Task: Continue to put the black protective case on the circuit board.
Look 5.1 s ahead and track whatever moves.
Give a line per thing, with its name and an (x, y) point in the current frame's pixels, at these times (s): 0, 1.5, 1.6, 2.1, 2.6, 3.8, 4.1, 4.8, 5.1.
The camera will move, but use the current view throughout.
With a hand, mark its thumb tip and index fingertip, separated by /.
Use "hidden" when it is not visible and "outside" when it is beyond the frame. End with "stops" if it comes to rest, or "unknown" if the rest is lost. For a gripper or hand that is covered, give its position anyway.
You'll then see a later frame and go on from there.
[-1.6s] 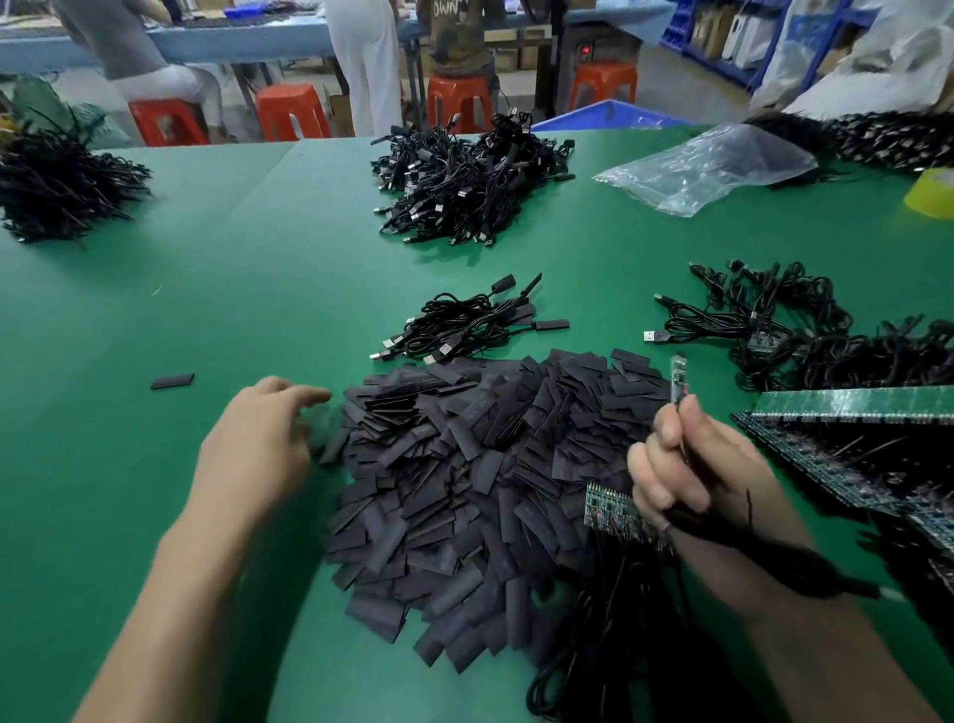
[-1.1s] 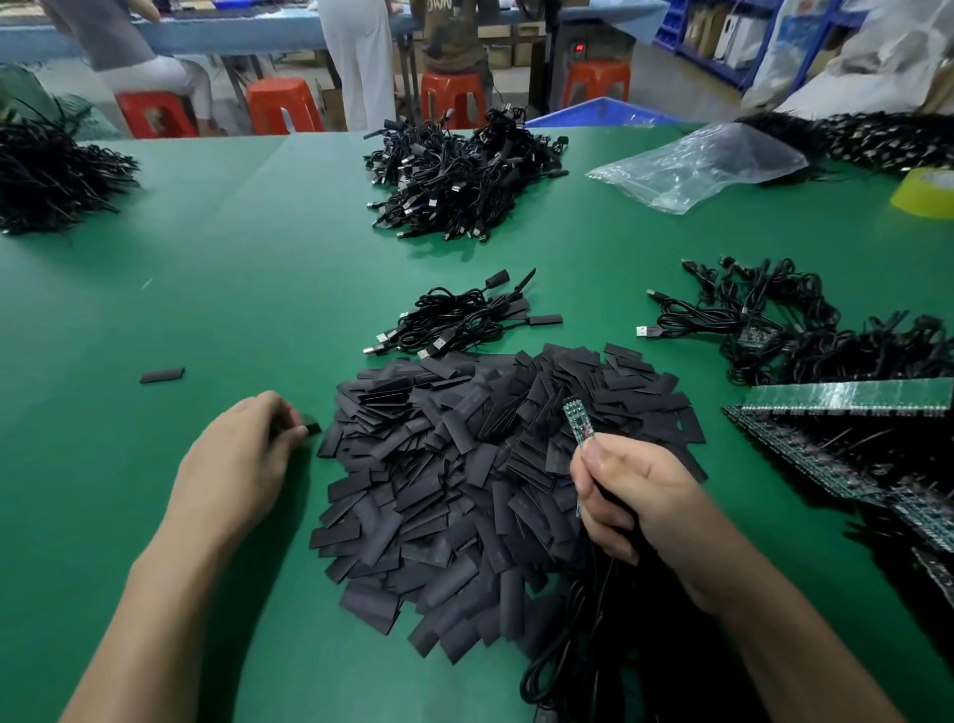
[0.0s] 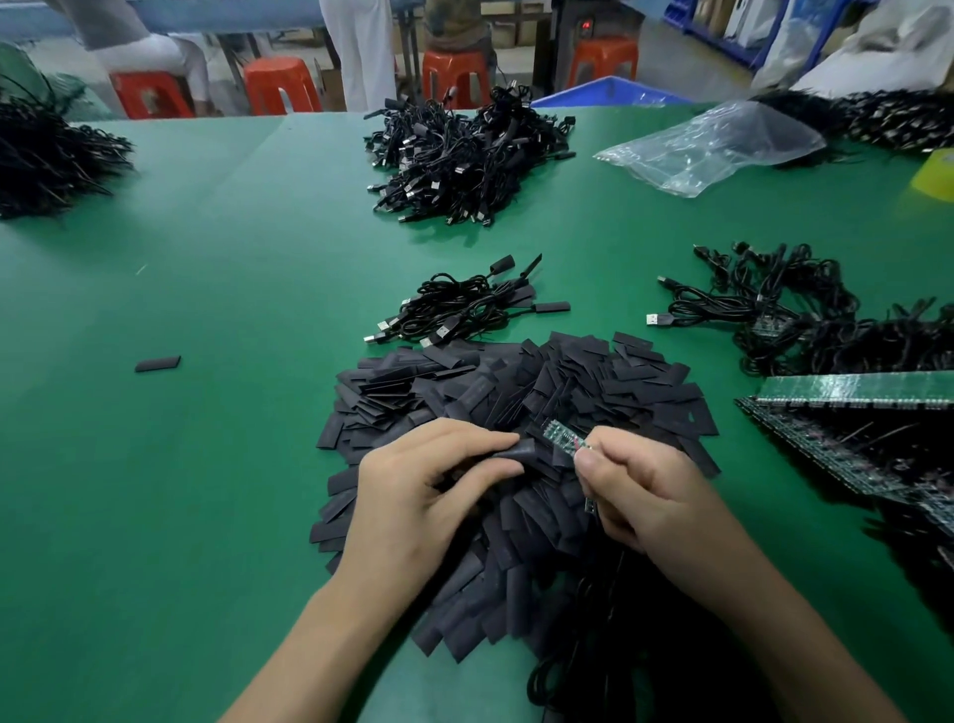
small circuit board with black USB cable: (565, 438) (561, 486) (561, 486) (556, 473) (556, 475) (555, 453) (589, 420) (544, 278) (498, 281)
flat black protective sleeve: (514, 449) (535, 486) (535, 487) (525, 473) (531, 475) (525, 434) (568, 376) (596, 293) (551, 273)
left hand: (508, 459)/(508, 435) (533, 490)/(534, 468) (533, 489)/(534, 469) (527, 478)/(526, 456) (532, 481)/(530, 455) (499, 441)/(493, 412) (553, 450)/(530, 401) (509, 290)/(490, 330) (469, 287)/(451, 285)
right hand: (580, 456)/(604, 500) (564, 496)/(574, 511) (564, 497)/(571, 511) (566, 483)/(565, 480) (558, 481)/(565, 487) (565, 464)/(560, 452) (590, 438)/(589, 440) (648, 401)/(630, 387) (604, 436)/(611, 461)

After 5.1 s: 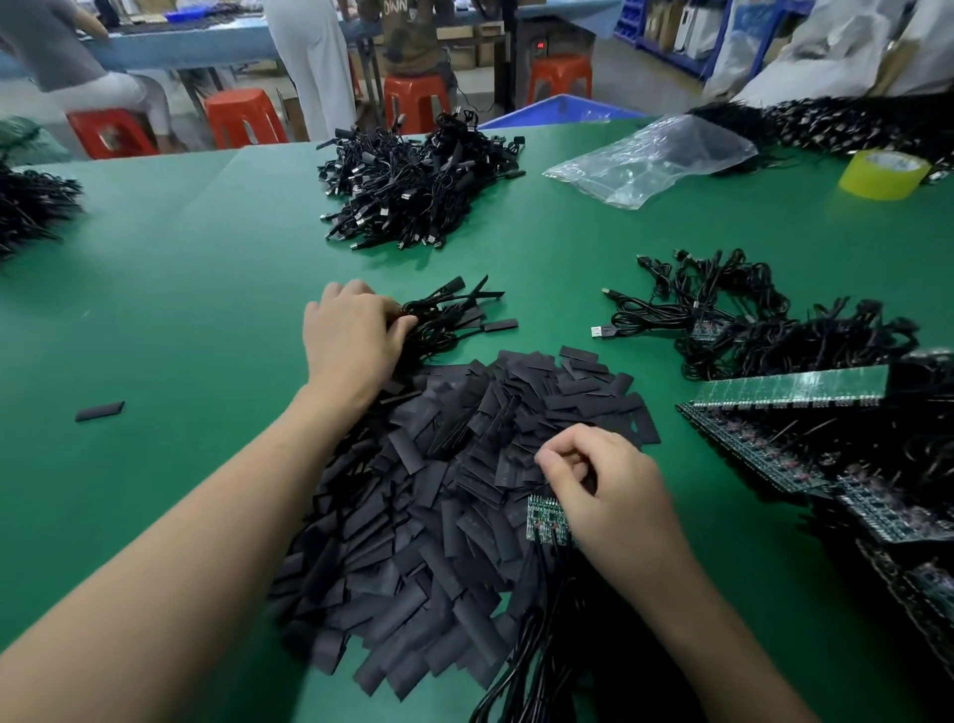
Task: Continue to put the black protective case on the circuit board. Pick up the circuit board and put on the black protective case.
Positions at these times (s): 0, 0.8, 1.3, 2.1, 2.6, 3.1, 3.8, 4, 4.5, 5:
small circuit board with black USB cable: (440, 306) (420, 318) stops
circuit board strip with black cables: (552, 520) (561, 510) (545, 516) (537, 520) (571, 511) (547, 527) stops
small circuit board with black USB cable: hidden hidden hidden (533, 514) (529, 511) (483, 451) (537, 368) (500, 409) (501, 412) (509, 430)
flat black protective sleeve: hidden hidden hidden hidden hidden hidden (488, 575) (484, 562) (499, 449) (471, 444)
left hand: (413, 313)/(397, 312) (557, 506)/(550, 512) (541, 504)/(536, 516) (544, 512)/(536, 522) (540, 506)/(544, 519) (494, 462)/(487, 470) (512, 588)/(511, 528) (499, 550)/(500, 535) (481, 451)/(497, 438) (471, 455)/(472, 427)
right hand: (543, 454)/(550, 479) (552, 433)/(585, 486) (533, 445)/(567, 504) (528, 444)/(556, 499) (559, 430)/(586, 493) (541, 445)/(495, 485) (556, 385)/(557, 439) (511, 425)/(532, 462) (511, 443)/(515, 459) (531, 430)/(568, 476)

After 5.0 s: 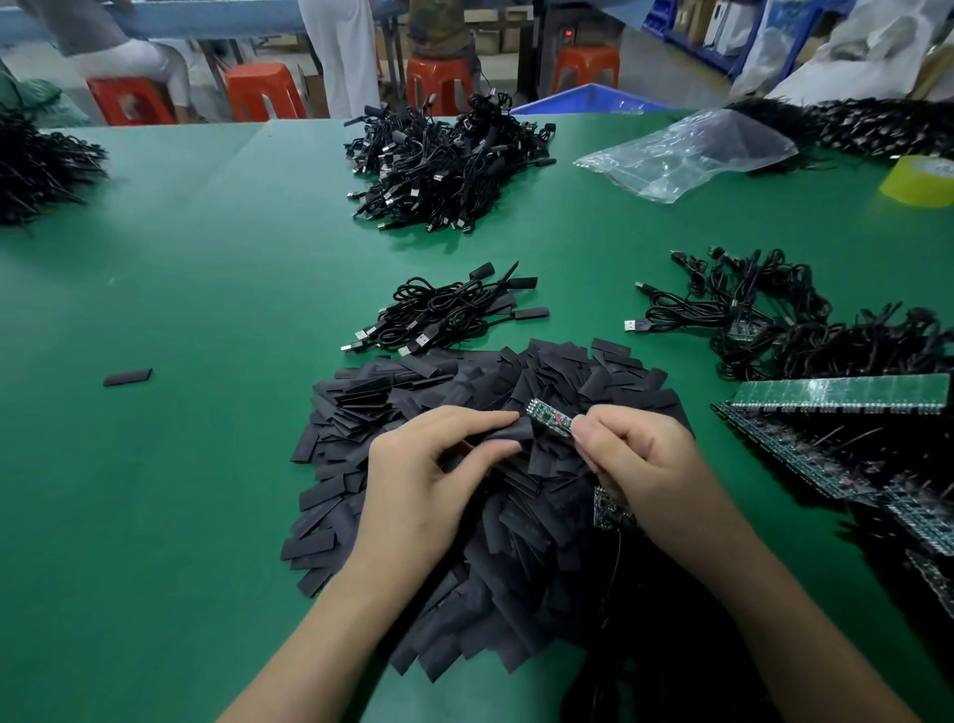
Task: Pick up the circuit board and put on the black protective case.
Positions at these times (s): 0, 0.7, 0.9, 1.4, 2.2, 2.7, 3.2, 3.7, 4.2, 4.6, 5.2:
small circuit board with black USB cable: (552, 419) (543, 455) (546, 463) (551, 468) (546, 464) (544, 451) (548, 450) (550, 453) (546, 447) stops
flat black protective sleeve: (510, 431) (509, 447) (515, 459) (527, 468) (529, 464) (525, 452) (530, 450) (533, 453) (519, 443) (522, 426) (520, 425)
left hand: (509, 441)/(511, 414) (501, 447)/(512, 422) (506, 461)/(519, 438) (529, 472)/(533, 439) (528, 469)/(529, 441) (523, 458)/(521, 431) (522, 451)/(521, 431) (524, 457)/(523, 433) (521, 451)/(506, 405) (499, 425)/(490, 406) (501, 427)/(498, 403)
right hand: (577, 419)/(609, 469) (562, 454)/(603, 497) (564, 457)/(603, 502) (556, 458)/(593, 507) (552, 464)/(564, 482) (551, 459)/(549, 453) (550, 453)/(548, 460) (560, 455)/(554, 463) (551, 450)/(551, 461) (552, 449)/(547, 448) (550, 452)/(536, 434)

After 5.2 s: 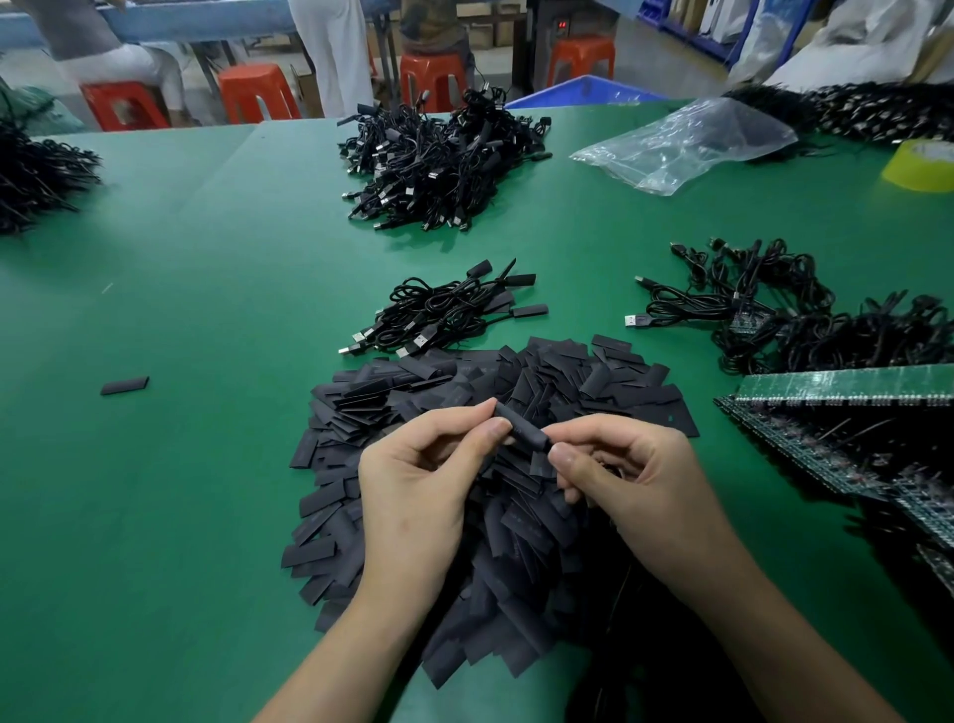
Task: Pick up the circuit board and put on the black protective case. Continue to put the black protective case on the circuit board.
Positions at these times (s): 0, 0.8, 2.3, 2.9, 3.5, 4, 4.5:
circuit board strip with black cables: (618, 519) (618, 519) (652, 523) (649, 478) (610, 482) (629, 476) hidden
small circuit board with black USB cable: (546, 443) (573, 417) (448, 302) stops
flat black protective sleeve: (520, 426) (544, 395) hidden hidden hidden hidden hidden
small circuit board with black USB cable: hidden hidden hidden hidden (576, 495) (585, 493) (609, 478)
left hand: (501, 428)/(497, 404) (541, 451)/(504, 373) (653, 523)/(634, 471) (605, 475)/(603, 458) (570, 484)/(575, 482) (589, 490)/(596, 476) (610, 488)/(607, 472)
right hand: (552, 453)/(536, 435) (575, 427)/(569, 417) (667, 385)/(639, 378) (635, 467)/(622, 469) (589, 486)/(588, 488) (603, 485)/(606, 487) (616, 464)/(582, 505)

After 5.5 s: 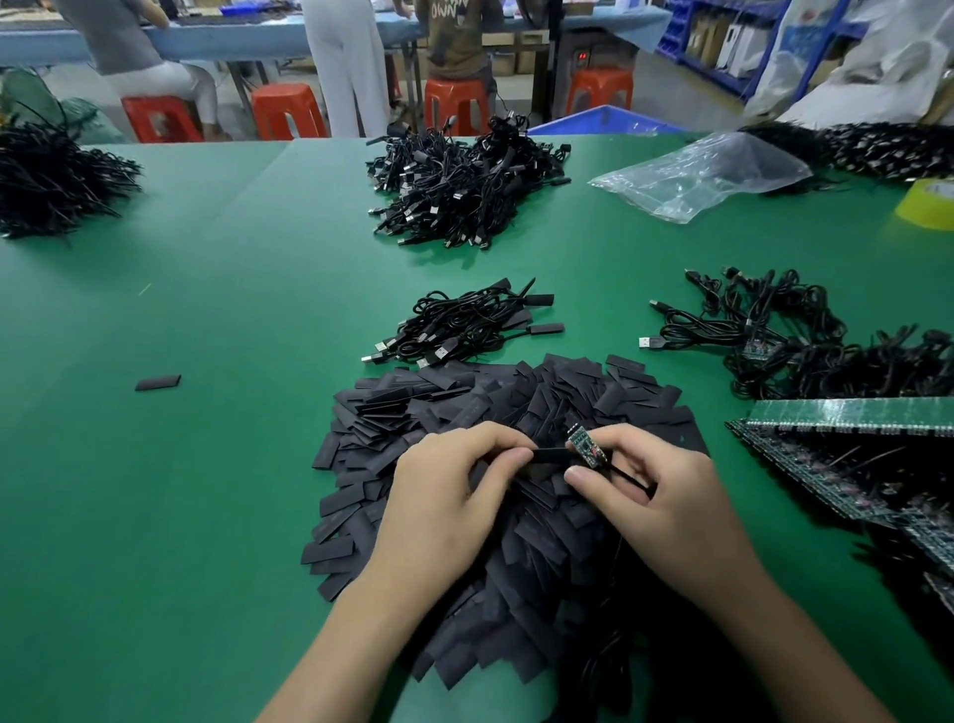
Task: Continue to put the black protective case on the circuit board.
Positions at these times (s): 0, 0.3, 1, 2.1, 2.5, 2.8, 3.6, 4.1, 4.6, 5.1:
small circuit board with black USB cable: (587, 447) (586, 442) (573, 456) (568, 476) (572, 489) (570, 479) (570, 467) (568, 454) (568, 461) (578, 448)
flat black protective sleeve: (552, 455) (546, 463) (532, 455) (537, 474) (548, 491) (546, 481) (536, 467) (537, 457) (540, 464) (546, 443)
left hand: (521, 450)/(531, 451) (556, 471)/(553, 434) (525, 459)/(530, 437) (538, 479)/(541, 451) (548, 494)/(554, 466) (551, 483)/(555, 461) (539, 469)/(547, 449) (540, 461)/(546, 441) (541, 469)/(545, 444) (535, 453)/(515, 415)
right hand: (564, 476)/(580, 468) (566, 468)/(580, 484) (586, 457)/(612, 499) (577, 472)/(607, 513) (576, 484)/(592, 512) (574, 480)/(576, 479) (588, 466)/(579, 467) (582, 465)/(583, 452) (581, 464)/(580, 462) (586, 459)/(583, 452)

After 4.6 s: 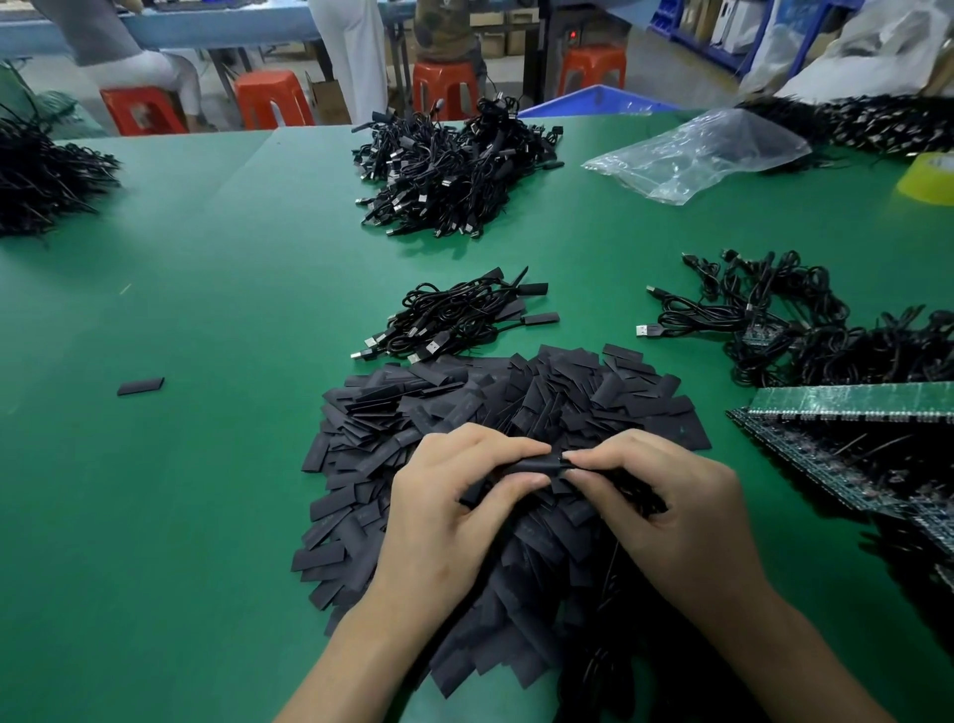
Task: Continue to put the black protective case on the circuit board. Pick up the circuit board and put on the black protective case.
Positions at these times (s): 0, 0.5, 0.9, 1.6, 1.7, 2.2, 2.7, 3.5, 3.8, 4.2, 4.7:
small circuit board with black USB cable: (562, 464) (572, 451) (569, 453) (681, 352) (677, 332) (476, 284) (454, 309) stops
flat black protective sleeve: (534, 465) (539, 443) (541, 440) (667, 310) (672, 295) (509, 258) hidden hidden hidden hidden hidden
small circuit board with black USB cable: hidden hidden hidden hidden hidden hidden hidden (615, 494) (583, 468) (574, 437) (629, 406)
left hand: (534, 470)/(539, 444) (528, 455)/(506, 415) (538, 460)/(508, 416) (645, 494)/(649, 493) (605, 448)/(609, 444) (455, 288)/(444, 282) (647, 478)/(620, 452) (615, 491)/(615, 488) (600, 473)/(594, 455) (559, 436)/(570, 433) (548, 497)/(553, 490)
right hand: (577, 465)/(575, 462) (581, 458)/(578, 452) (576, 459)/(575, 453) (680, 361)/(661, 369) (705, 358)/(668, 351) (648, 409)/(648, 419) (614, 459)/(636, 472) (616, 470)/(622, 481) (625, 465)/(631, 477) (569, 468)/(559, 499) (649, 418)/(638, 459)

